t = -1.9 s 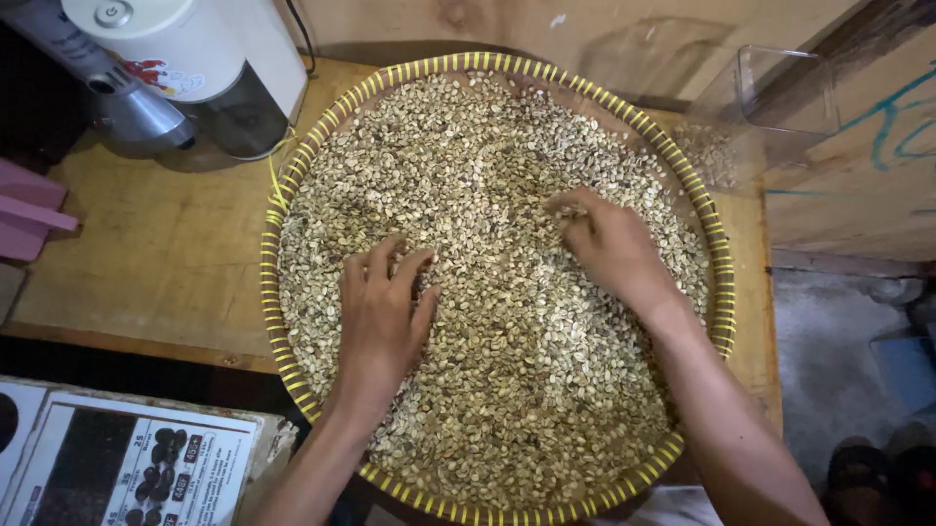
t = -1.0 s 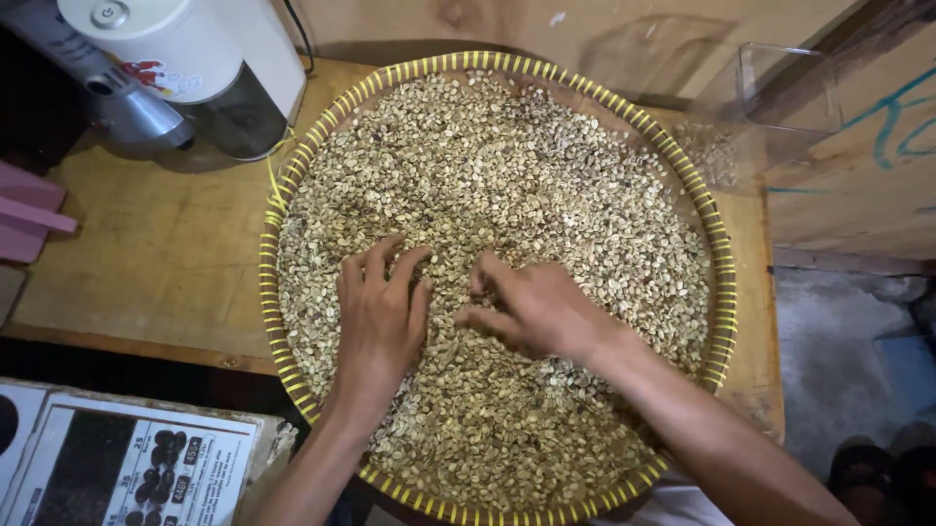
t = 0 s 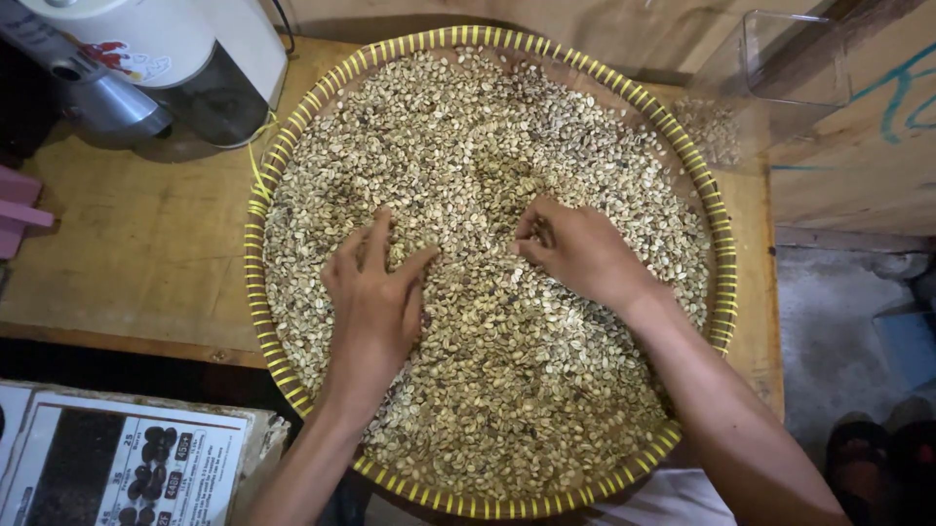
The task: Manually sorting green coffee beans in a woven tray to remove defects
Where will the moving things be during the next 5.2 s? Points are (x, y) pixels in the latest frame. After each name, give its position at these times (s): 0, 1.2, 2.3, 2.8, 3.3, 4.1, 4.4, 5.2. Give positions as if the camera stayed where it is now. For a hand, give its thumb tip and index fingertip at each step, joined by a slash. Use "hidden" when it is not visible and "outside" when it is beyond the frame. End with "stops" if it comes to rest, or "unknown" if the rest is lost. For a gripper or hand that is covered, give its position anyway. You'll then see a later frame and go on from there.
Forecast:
left hand: (413, 286)/(435, 267) (433, 282)/(441, 254) (474, 303)/(473, 299) (479, 305)/(478, 300) (468, 295)/(470, 285) (491, 253)/(498, 239) (500, 266)/(512, 247) (474, 234)/(492, 221)
right hand: (519, 254)/(519, 246) (572, 218)/(570, 202) (531, 253)/(516, 246) (530, 254)/(523, 252) (535, 251)/(531, 253) (549, 252)/(535, 246) (549, 263)/(535, 253) (539, 252)/(532, 254)

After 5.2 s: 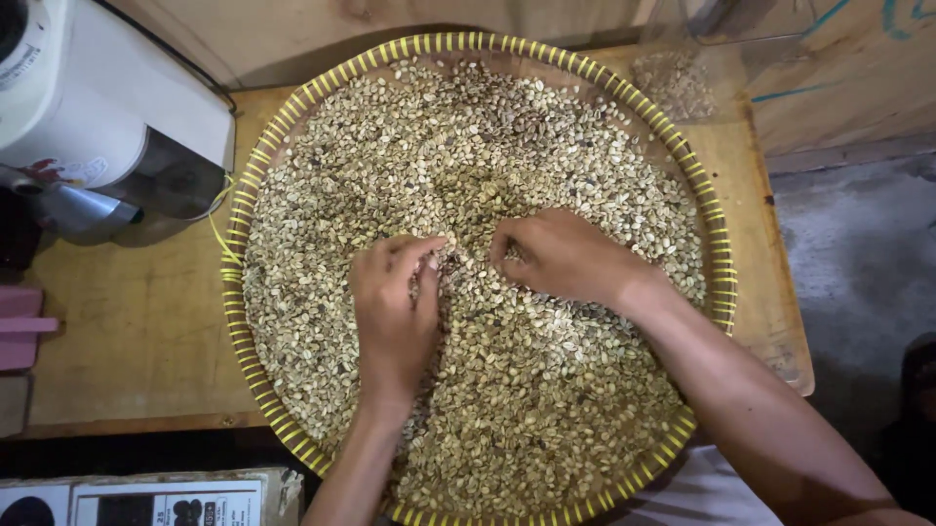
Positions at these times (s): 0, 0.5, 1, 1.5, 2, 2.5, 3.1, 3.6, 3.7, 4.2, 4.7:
left hand: (429, 263)/(446, 244) (414, 268)/(421, 242) (475, 296)/(457, 269) (466, 289)/(451, 269) (445, 273)/(442, 269) (441, 280)/(440, 272) (442, 278)/(439, 274) (490, 331)/(482, 321) (496, 348)/(488, 333) (484, 310)/(483, 304) (458, 283)/(452, 278)
right hand: (502, 265)/(498, 266) (505, 221)/(505, 250) (493, 291)/(499, 283) (488, 281)/(492, 262) (488, 267)/(488, 257) (479, 296)/(467, 291) (481, 298)/(468, 285) (484, 289)/(480, 284) (484, 284)/(483, 283) (485, 282)/(491, 287) (486, 231)/(479, 255)

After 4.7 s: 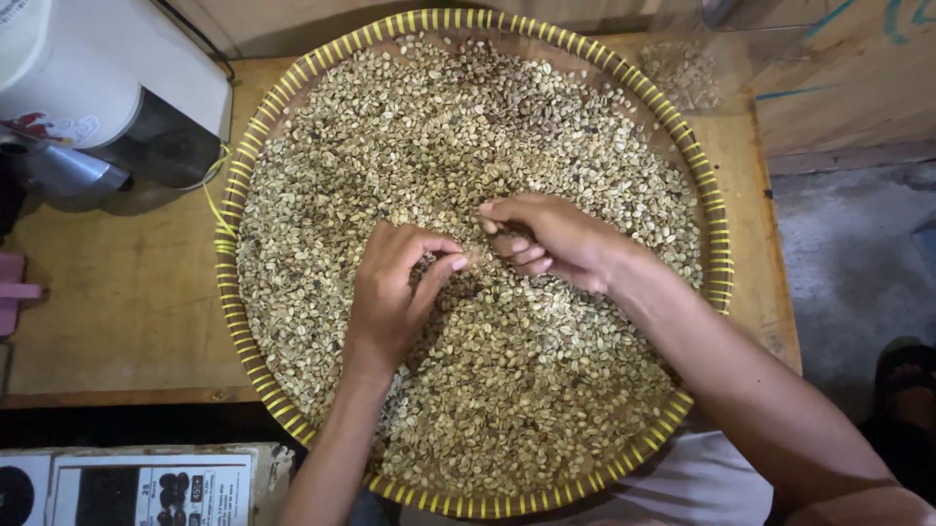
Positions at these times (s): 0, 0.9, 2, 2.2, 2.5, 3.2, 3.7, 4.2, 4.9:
small bunch of defective coffee beans: (506, 234) (528, 221) hidden hidden hidden hidden hidden hidden hidden
left hand: (462, 261)/(455, 255) (489, 282)/(480, 269) (476, 282)/(468, 264) (436, 249)/(435, 244) (433, 246)/(429, 238) (434, 248)/(433, 241) (435, 249)/(434, 241) (437, 250)/(435, 240) (446, 254)/(444, 242)
right hand: (492, 210)/(484, 234) (503, 188)/(467, 189) (514, 156)/(537, 190) (492, 196)/(475, 230) (460, 291)/(476, 294) (484, 311)/(469, 295) (481, 278)/(468, 274) (488, 262)/(480, 275) (496, 198)/(514, 237)

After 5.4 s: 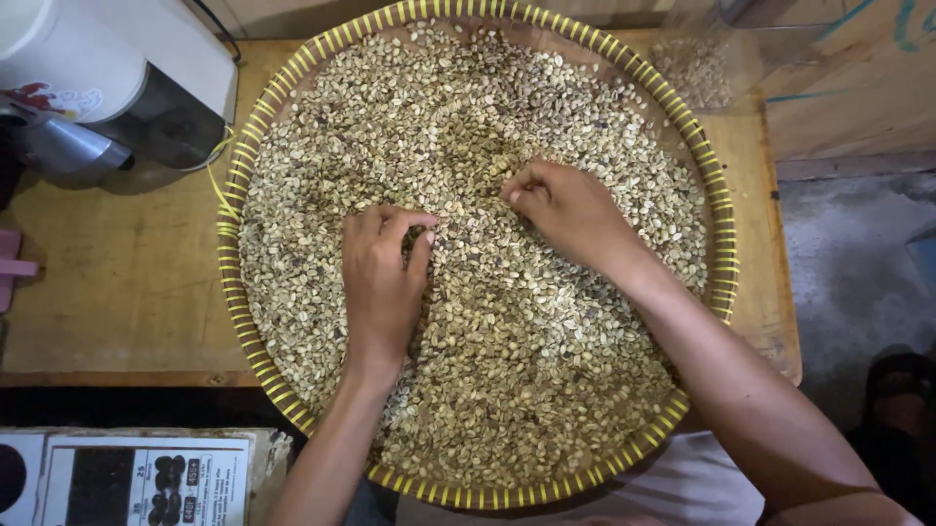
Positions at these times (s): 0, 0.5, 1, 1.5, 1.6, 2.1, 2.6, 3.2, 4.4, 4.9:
left hand: (424, 234)/(433, 222) (409, 233)/(422, 223) (409, 231)/(419, 221) (406, 228)/(416, 218) (393, 230)/(407, 215) (421, 233)/(426, 229) (416, 224)/(416, 217) (420, 227)/(417, 213) (486, 270)/(503, 252) (437, 238)/(444, 229)
right hand: (509, 207)/(503, 203) (486, 274)/(458, 281) (492, 264)/(458, 270) (520, 215)/(502, 201) (522, 214)/(504, 200) (525, 212)/(516, 197) (534, 229)/(523, 225) (529, 244)/(510, 231) (541, 177)/(529, 196) (522, 236)/(492, 235)

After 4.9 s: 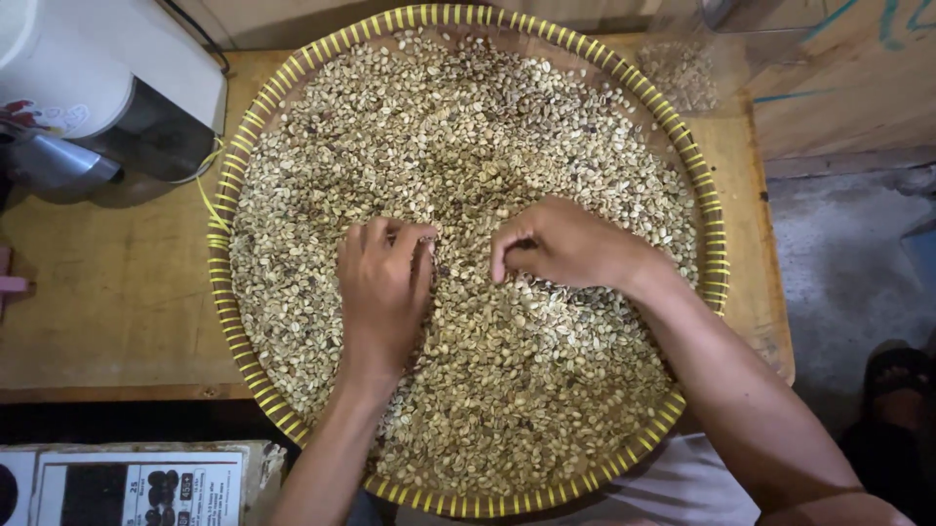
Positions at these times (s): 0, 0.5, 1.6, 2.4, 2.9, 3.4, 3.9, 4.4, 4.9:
left hand: (426, 248)/(433, 239) (417, 248)/(431, 236) (446, 264)/(451, 263) (429, 260)/(435, 262) (425, 260)/(436, 261) (424, 255)/(432, 255) (423, 252)/(431, 246) stops
right hand: (510, 245)/(481, 244) (502, 250)/(464, 250) (484, 263)/(460, 260) (464, 253)/(454, 257) (469, 255)/(454, 250) (473, 262)/(474, 255) (478, 224)/(476, 233) (483, 213)/(482, 233) (490, 219)/(487, 246)

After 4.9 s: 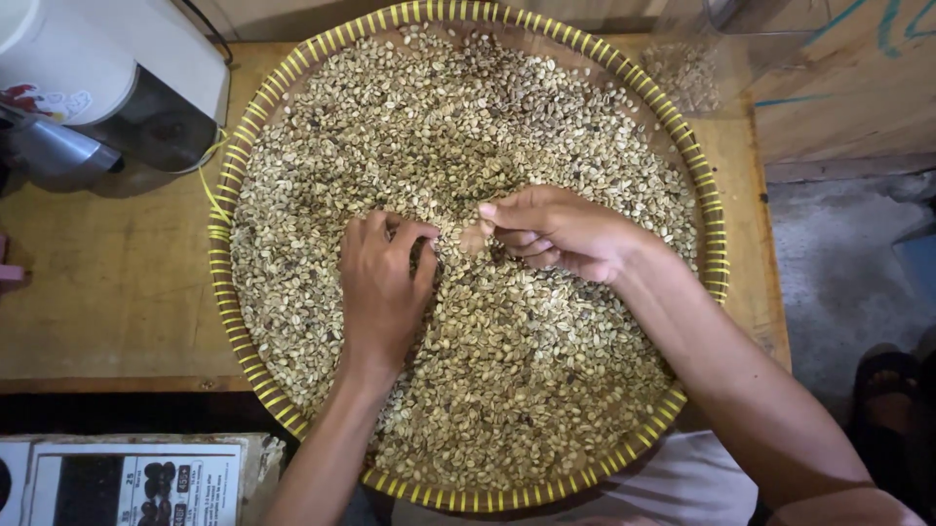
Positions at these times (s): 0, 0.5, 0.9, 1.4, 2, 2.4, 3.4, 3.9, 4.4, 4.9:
left hand: (426, 247)/(433, 241) (427, 241)/(433, 219) (423, 244)/(429, 226) (416, 237)/(416, 213) (426, 239)/(429, 215) (443, 254)/(462, 236) (441, 252)/(451, 234) (442, 252)/(450, 234) (438, 252)/(454, 237) (431, 252)/(446, 246)
right hand: (493, 214)/(490, 241) (485, 206)/(482, 203) (486, 262)/(450, 258) (516, 202)/(486, 183) (523, 207)/(504, 204) (530, 230)/(503, 234) (491, 227)/(486, 229) (507, 202)/(500, 221) (505, 189)/(488, 214) (517, 183)/(494, 182)

